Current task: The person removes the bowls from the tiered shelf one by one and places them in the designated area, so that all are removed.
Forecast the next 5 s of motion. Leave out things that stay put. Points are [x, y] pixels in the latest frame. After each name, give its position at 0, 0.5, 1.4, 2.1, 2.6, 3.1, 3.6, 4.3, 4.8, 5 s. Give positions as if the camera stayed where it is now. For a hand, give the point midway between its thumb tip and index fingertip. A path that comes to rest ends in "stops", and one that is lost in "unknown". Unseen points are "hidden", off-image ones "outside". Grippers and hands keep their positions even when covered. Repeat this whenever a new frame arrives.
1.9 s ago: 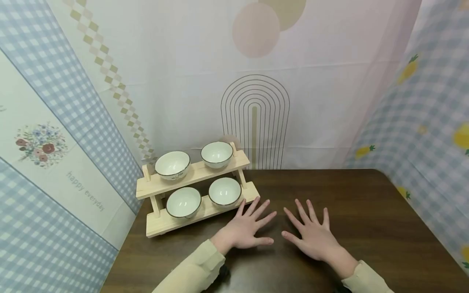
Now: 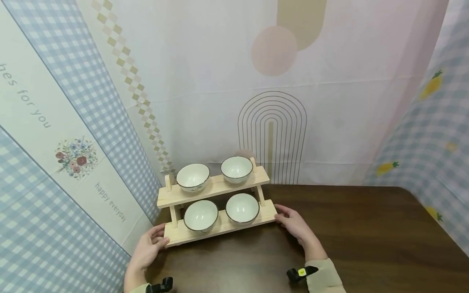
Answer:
white bowl with dark rim: [243, 209] [243, 209] [243, 209] [243, 210] [243, 210] [246, 211] [249, 212] [285, 212] [294, 213] [294, 213]
left hand: [170, 231] [171, 222] stops
right hand: [276, 210] [278, 215] [257, 206] [256, 208] [257, 208] [261, 210] [266, 211] [300, 209] [310, 211] [310, 213]

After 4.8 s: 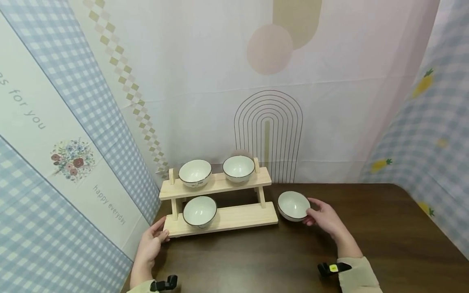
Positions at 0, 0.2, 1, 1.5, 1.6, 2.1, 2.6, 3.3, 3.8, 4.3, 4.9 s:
right hand: [309, 205] [308, 206] [305, 205] [305, 206] [305, 206] [306, 206] [309, 204] [283, 209] [238, 223] [217, 205] [214, 205]

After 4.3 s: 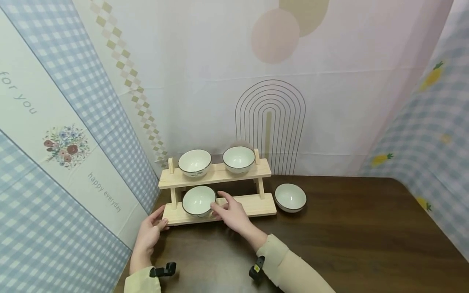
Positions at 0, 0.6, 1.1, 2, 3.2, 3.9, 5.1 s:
white bowl with dark rim: [199, 201] [199, 201] [199, 201] [201, 201] [202, 202] [203, 202] [210, 203]
right hand: [216, 197] [213, 197] [213, 197] [215, 196] [216, 200] [218, 200] [225, 201]

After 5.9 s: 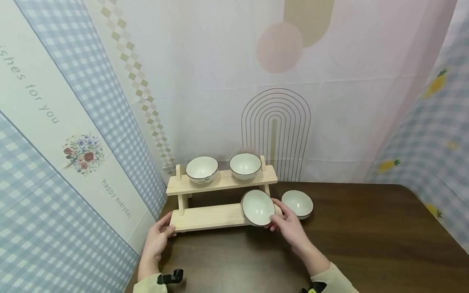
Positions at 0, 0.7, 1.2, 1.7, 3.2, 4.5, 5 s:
white bowl with dark rim: [258, 208] [275, 203] [281, 199] [293, 197] [328, 193] [332, 204] [332, 204]
right hand: [272, 208] [289, 203] [293, 198] [304, 196] [343, 196] [348, 206] [347, 206]

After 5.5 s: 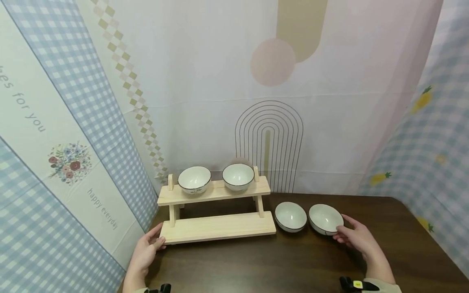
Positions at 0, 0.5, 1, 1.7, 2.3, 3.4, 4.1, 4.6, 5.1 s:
left hand: [165, 230] [166, 229] [164, 229] [153, 208] [160, 188] [169, 189] stops
right hand: [341, 220] [341, 219] [346, 215] [333, 199] [279, 190] [255, 164] [253, 167] stops

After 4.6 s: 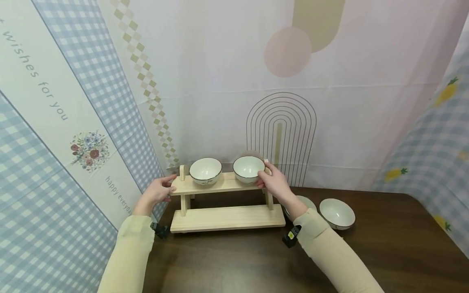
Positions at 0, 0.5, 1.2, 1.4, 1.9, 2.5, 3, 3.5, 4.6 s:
white bowl with dark rim: [249, 168] [249, 169] [250, 170] [251, 171] [254, 172] [255, 176] [289, 196] [334, 198] [378, 217]
right hand: [264, 166] [264, 166] [265, 169] [266, 170] [268, 172] [270, 177] [304, 196] [350, 199] [399, 219]

